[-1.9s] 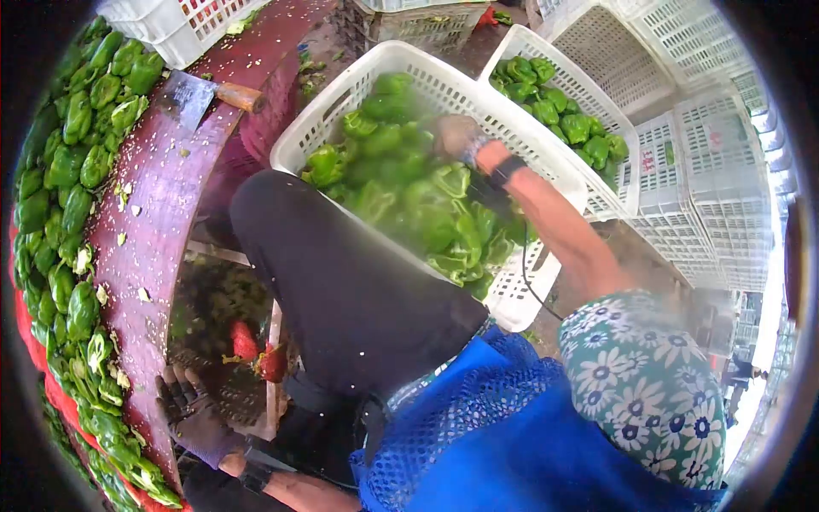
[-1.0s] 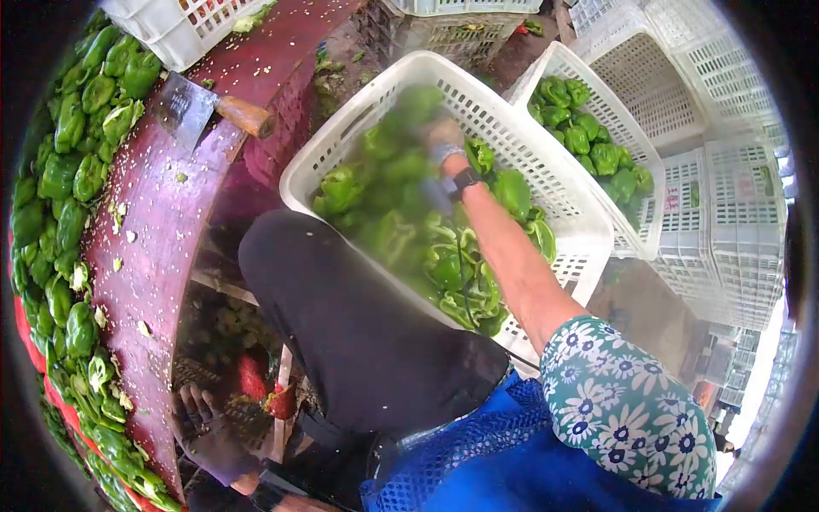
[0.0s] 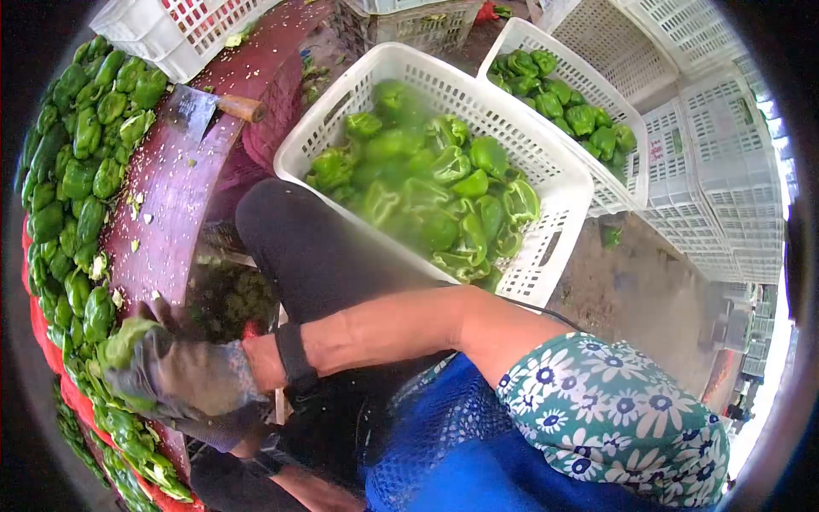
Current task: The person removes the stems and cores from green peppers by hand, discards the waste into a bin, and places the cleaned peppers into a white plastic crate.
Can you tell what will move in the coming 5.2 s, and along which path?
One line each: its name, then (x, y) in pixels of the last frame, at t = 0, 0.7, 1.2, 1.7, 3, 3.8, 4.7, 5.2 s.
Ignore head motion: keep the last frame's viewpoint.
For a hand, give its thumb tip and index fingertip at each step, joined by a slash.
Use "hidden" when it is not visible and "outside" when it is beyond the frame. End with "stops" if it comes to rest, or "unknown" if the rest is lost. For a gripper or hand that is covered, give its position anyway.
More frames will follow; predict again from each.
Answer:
green bell pepper: (128, 343) hidden hidden (101, 305) (101, 305) (173, 320) (180, 345) (190, 337)
left hand: (128, 497)/(82, 467) (178, 343)/(174, 318) (190, 355)/(195, 330) (113, 384)/(91, 344) (152, 415)/(141, 405) (141, 387)/(141, 376) (135, 410)/(123, 387) (146, 386)/(133, 365)
right hand: (157, 359)/(135, 311) (421, 136)/(422, 133) (403, 125)/(407, 120) (427, 125)/(419, 103) (109, 324)/(86, 293) (149, 386)/(103, 359) (168, 409)/(140, 385) (178, 392)/(161, 374)

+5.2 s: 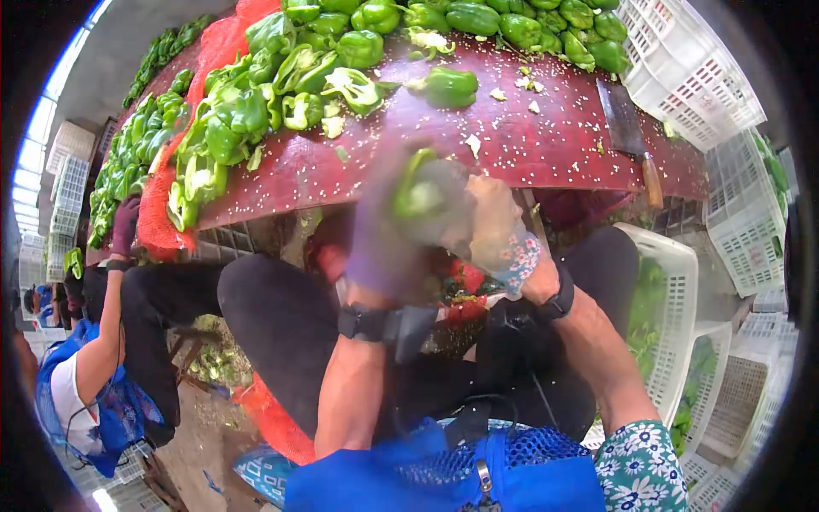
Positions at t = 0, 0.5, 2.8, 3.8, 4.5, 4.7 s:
green bell pepper: (417, 186) (421, 209) (410, 163) hidden hidden hidden
green pepper half: (352, 88) (352, 88) (352, 88) (346, 95) (416, 173) (428, 182)
left hand: (442, 182)/(437, 143) (444, 194)/(444, 157) (427, 186)/(440, 151) (329, 173)/(353, 158) (389, 173)/(408, 143) (404, 171)/(431, 155)
right hand: (422, 223)/(429, 188) (423, 229)/(420, 203) (485, 220)/(471, 197) (364, 98)/(368, 90) (419, 224)/(414, 189) (429, 230)/(424, 193)

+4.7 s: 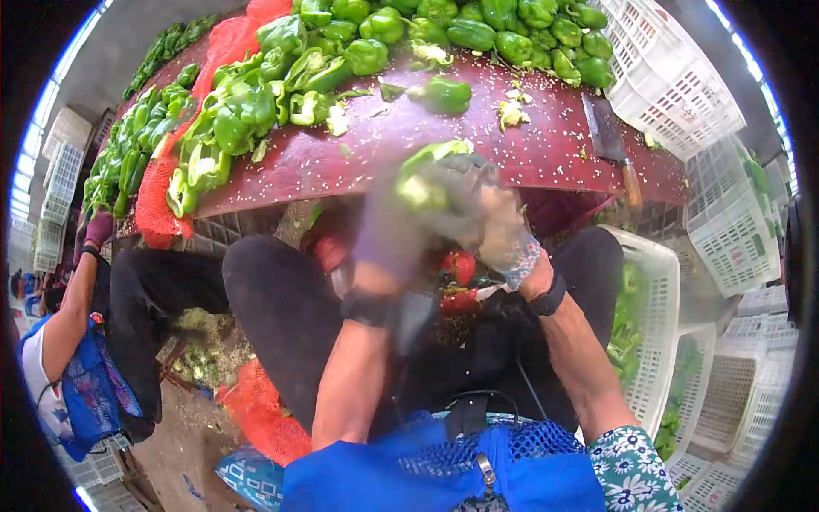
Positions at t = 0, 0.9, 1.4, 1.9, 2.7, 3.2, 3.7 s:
green pepper half: (429, 174) (444, 219) (417, 188) (377, 162) (416, 162) (677, 225) hidden
left hand: (408, 161)/(432, 150) (460, 219)/(449, 174) (426, 203)/(425, 174) (381, 158)/(375, 129) (434, 168)/(418, 139) (380, 149)/(420, 146) (359, 154)/(387, 148)
right hand: (431, 211)/(428, 177) (447, 212)/(436, 193) (423, 223)/(411, 203) (430, 156)/(430, 141) (459, 173)/(479, 161) (681, 245)/(686, 217) (464, 141)/(450, 131)

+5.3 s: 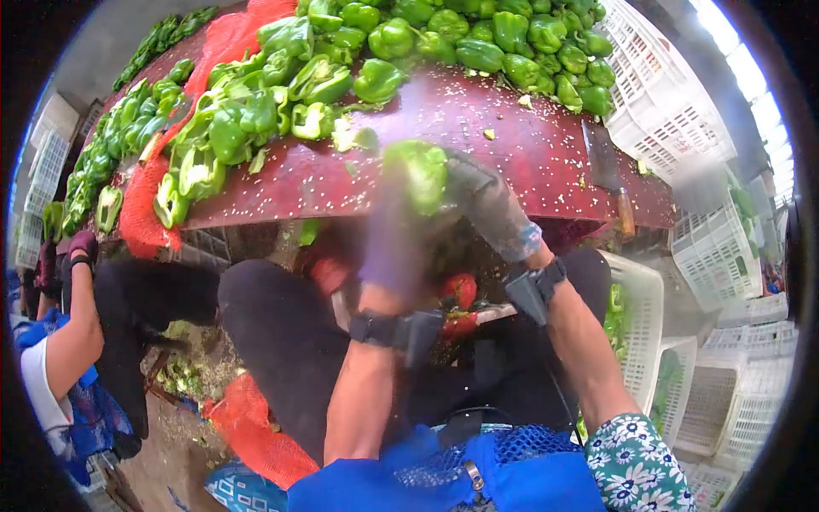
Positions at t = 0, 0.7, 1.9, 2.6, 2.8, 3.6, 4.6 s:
green bell pepper with stem: (417, 177) (426, 202) (423, 216) (427, 229) (428, 224) (422, 221) (667, 271)
left hand: (426, 177)/(425, 157) (437, 204)/(441, 172) (425, 193)/(425, 170) (450, 230)/(448, 198) (446, 224)/(436, 193) (459, 230)/(444, 198) (333, 119)/(305, 125)
right hand: (459, 166)/(440, 149) (471, 222)/(461, 191) (447, 232)/(443, 194) (436, 248)/(434, 220) (475, 188)/(481, 153) (474, 198)/(476, 175) (670, 269)/(679, 238)

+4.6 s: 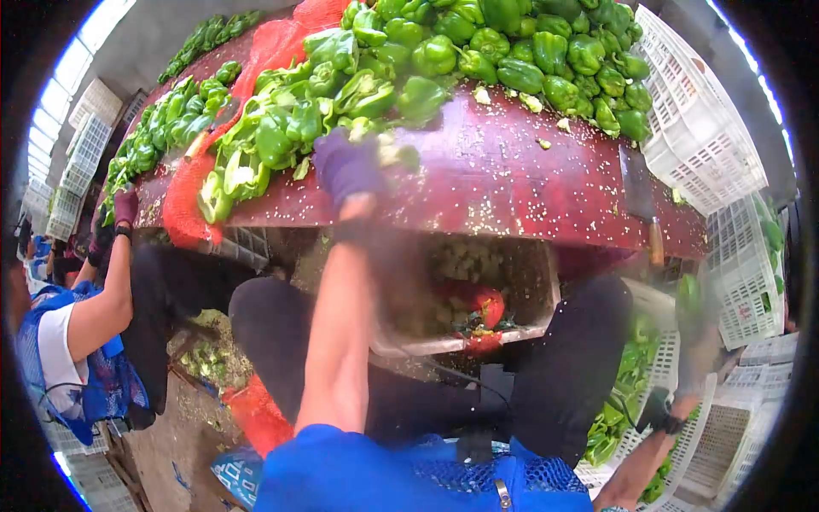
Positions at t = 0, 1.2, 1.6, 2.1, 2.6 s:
small cut green pepper piece: (348, 132) (469, 286) (465, 273) (478, 269) (461, 263)
left hand: (376, 135)/(349, 138) (460, 256)/(488, 245) (448, 234)/(476, 241) (474, 244)/(485, 233) (467, 249)/(464, 222)
right hand: (692, 304)/(703, 272) (469, 295)/(459, 268) (465, 280)/(460, 259) (484, 250)/(477, 235) (488, 270)/(484, 255)

